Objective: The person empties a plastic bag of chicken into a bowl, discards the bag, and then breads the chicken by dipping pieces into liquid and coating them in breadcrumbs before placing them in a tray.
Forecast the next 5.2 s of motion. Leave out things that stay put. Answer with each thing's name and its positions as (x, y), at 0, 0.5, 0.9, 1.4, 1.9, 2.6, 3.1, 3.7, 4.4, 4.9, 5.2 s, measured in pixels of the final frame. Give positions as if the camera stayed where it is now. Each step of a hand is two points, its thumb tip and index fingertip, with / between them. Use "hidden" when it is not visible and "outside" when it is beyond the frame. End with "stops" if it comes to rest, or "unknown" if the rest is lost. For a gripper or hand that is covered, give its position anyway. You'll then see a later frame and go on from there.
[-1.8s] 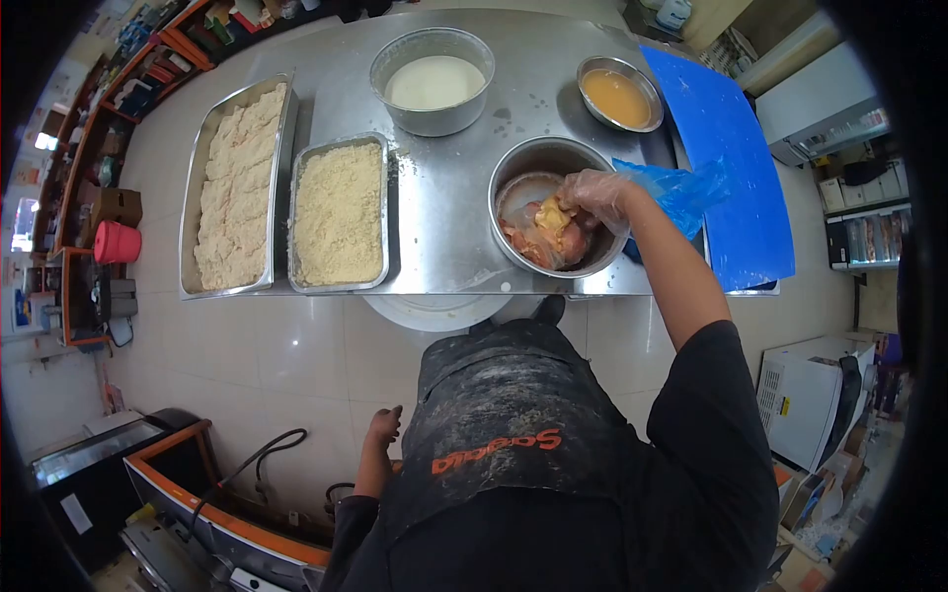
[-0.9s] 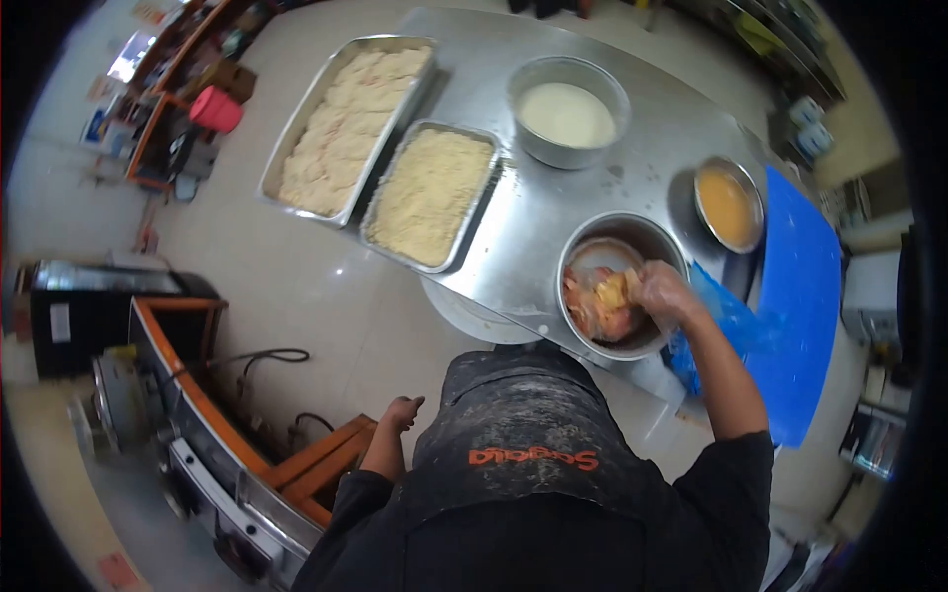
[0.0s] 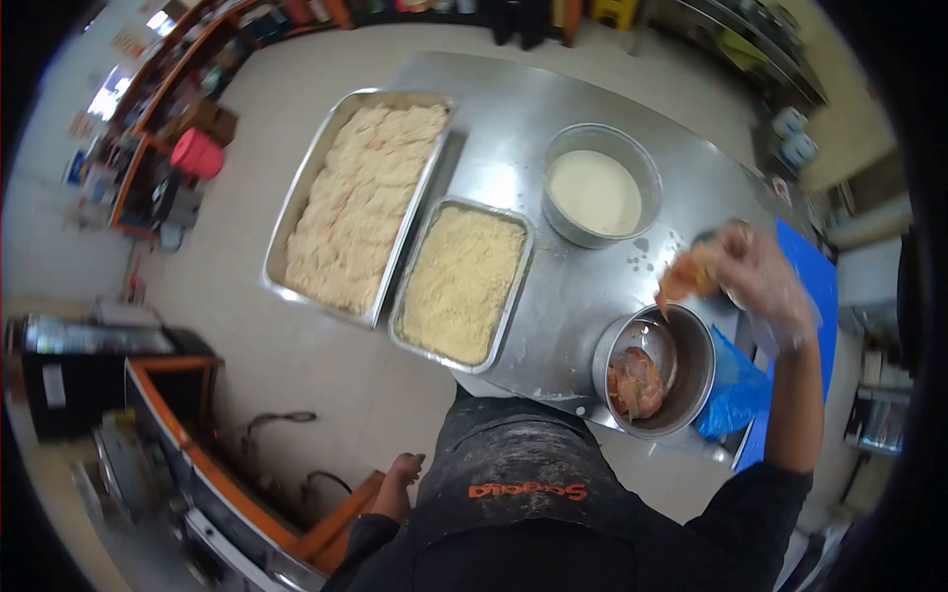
raw chicken piece: (683, 277) (589, 184) (594, 174) (595, 204) (609, 166) (613, 181) (605, 177) (538, 129) (388, 252) stops
round metal batter bowl: (600, 186) (600, 186) (600, 186) (600, 186) (600, 186) (600, 186) (600, 186) (600, 186) (596, 189) (585, 223) (580, 230)
small metal breadcrumb tray: (462, 284) (462, 284) (462, 284) (462, 284) (462, 284) (462, 284) (463, 266) (453, 262) (453, 262) (458, 266) (449, 279)
left hand: (424, 455)/(420, 464) (352, 415)/(351, 421) (371, 448)/(374, 452) (414, 492)/(415, 494) (402, 470)/(403, 474) (443, 336)/(453, 347) (430, 332)/(449, 345) (326, 413)/(319, 423) (343, 359)/(346, 364) (405, 323)/(409, 338) (389, 329)/(393, 342)
right hand: (704, 259)/(717, 270) (607, 186)/(620, 196) (608, 161)/(611, 173) (588, 198)/(601, 197) (611, 150)/(625, 146) (615, 161)/(626, 159) (611, 153)/(628, 153) (600, 118)/(620, 123) (561, 218)/(571, 208) (556, 278)/(567, 272) (432, 321)/(469, 297)

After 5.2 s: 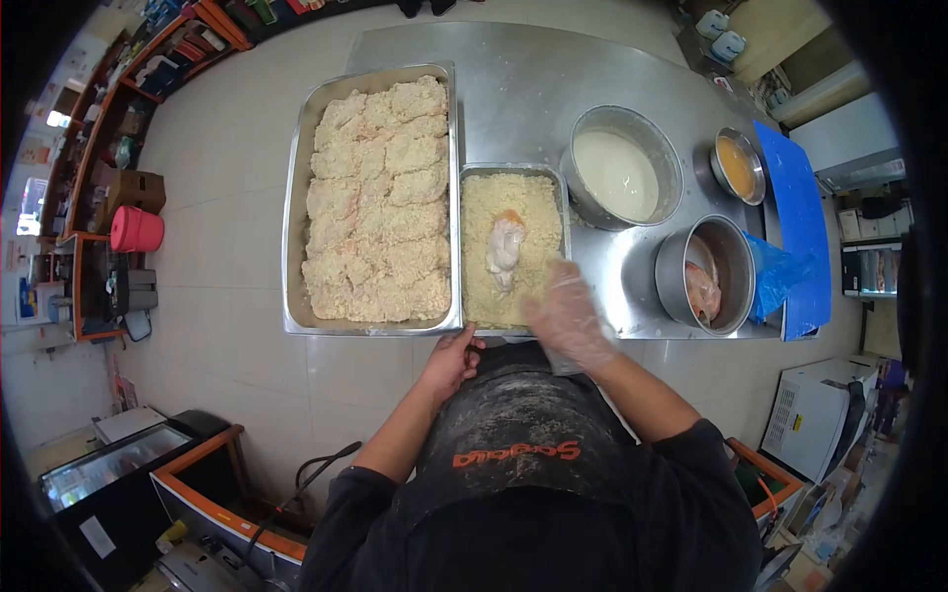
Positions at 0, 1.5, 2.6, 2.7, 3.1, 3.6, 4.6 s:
raw chicken piece: (505, 247) hidden hidden hidden hidden hidden (509, 228)
left hand: (470, 324)/(476, 335) (402, 434)/(400, 445) (399, 448)/(401, 456) (397, 454)/(398, 460) (387, 448)/(389, 448) (384, 439)/(386, 442) (398, 449)/(402, 456)
right hand: (531, 297)/(557, 259) (516, 253)/(510, 217) (496, 222)/(491, 188) (504, 210)/(502, 182) (492, 308)/(505, 266) (497, 261)/(511, 227) (513, 229)/(517, 208)

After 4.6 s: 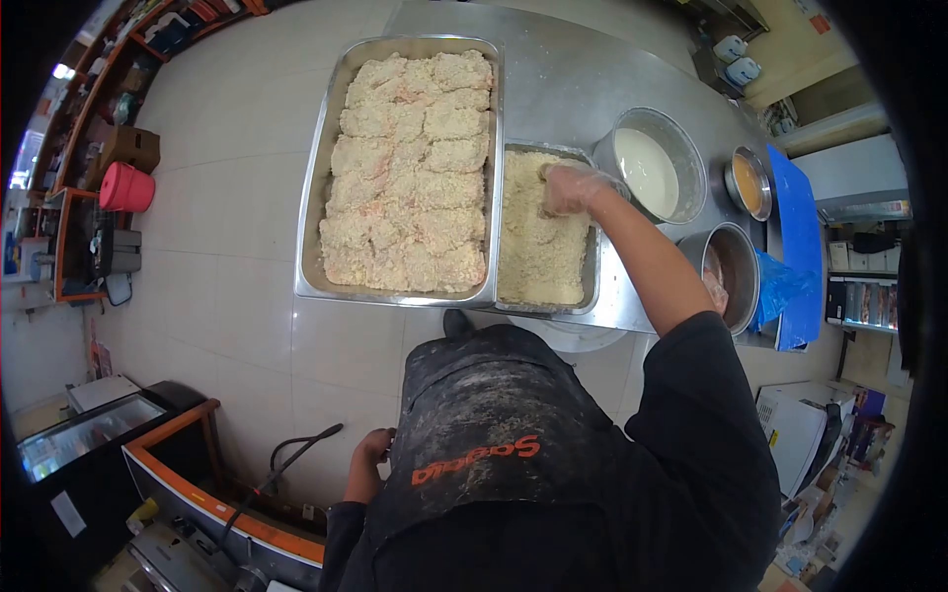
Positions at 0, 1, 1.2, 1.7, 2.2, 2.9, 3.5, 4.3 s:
raw chicken piece: (551, 207) (547, 220) (547, 220) (547, 220) (547, 220) (547, 220) (547, 220) (541, 184)
left hand: (396, 432)/(399, 440) (386, 418)/(386, 427) (385, 412)/(387, 420) (389, 426)/(391, 432) (390, 424)/(392, 427) (395, 433)/(396, 438) (390, 432)/(393, 433) (393, 426)/(395, 429)
right hand: (552, 210)/(554, 190) (544, 277)/(568, 243) (542, 269)/(572, 243) (524, 256)/(548, 215) (514, 217)/(530, 183) (541, 253)/(542, 239) (572, 197)/(557, 175) (569, 177)/(565, 162)

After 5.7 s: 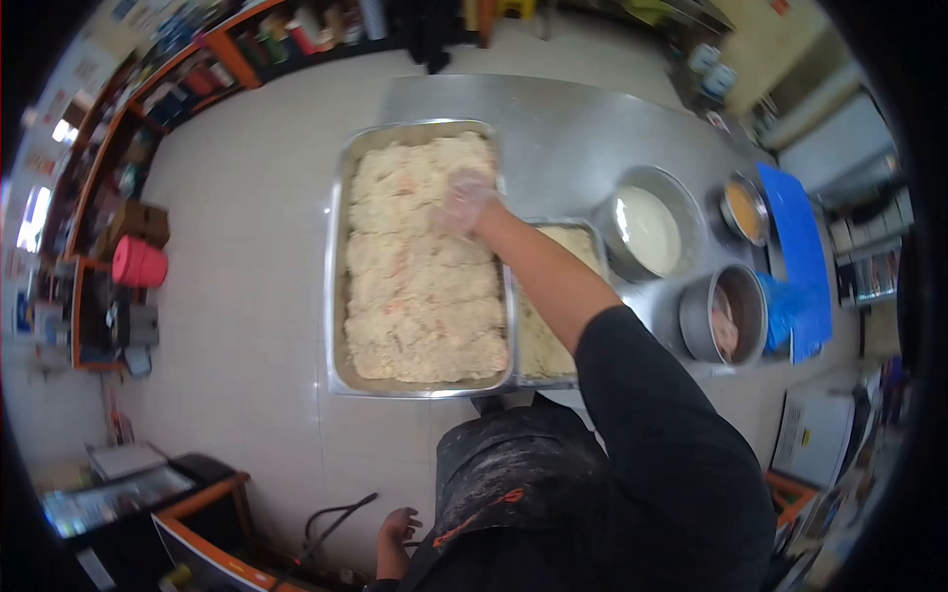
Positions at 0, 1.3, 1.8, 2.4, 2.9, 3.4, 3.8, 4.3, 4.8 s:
raw chicken piece with yellow skin: hidden (724, 315) (720, 314) (737, 319) (742, 323) (737, 318) (745, 312) (740, 329) (738, 318)
left hand: (413, 512)/(417, 512) (506, 506)/(506, 499) (515, 486)/(511, 483) (751, 339)/(735, 327) (759, 317)/(744, 306) (743, 335)/(734, 326) (756, 325)/(740, 314) (755, 321)/(744, 326) (752, 309)/(738, 302)
right hand: (434, 212)/(448, 187) (723, 331)/(721, 332) (731, 313)/(727, 311) (757, 316)/(754, 305) (761, 323)/(759, 305) (754, 311)/(745, 317) (761, 309)/(756, 296) (759, 333)/(756, 314) (761, 299)/(749, 303)

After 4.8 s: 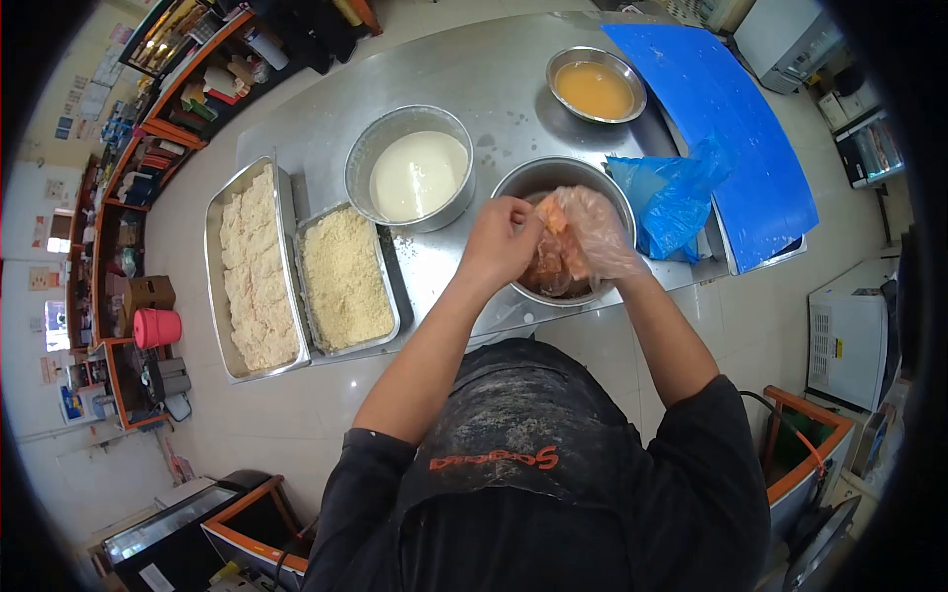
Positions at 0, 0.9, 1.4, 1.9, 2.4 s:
raw chicken piece with yellow skin: (555, 234) (550, 276) stops
left hand: (541, 218)/(525, 215) (441, 366)/(436, 364) (429, 377)/(427, 379) (418, 393)/(414, 400) (419, 405)/(415, 415)
right hand: (562, 198)/(552, 209) (572, 248)/(589, 246) (563, 258)/(561, 240) (561, 249)/(555, 229) (562, 262)/(566, 247)

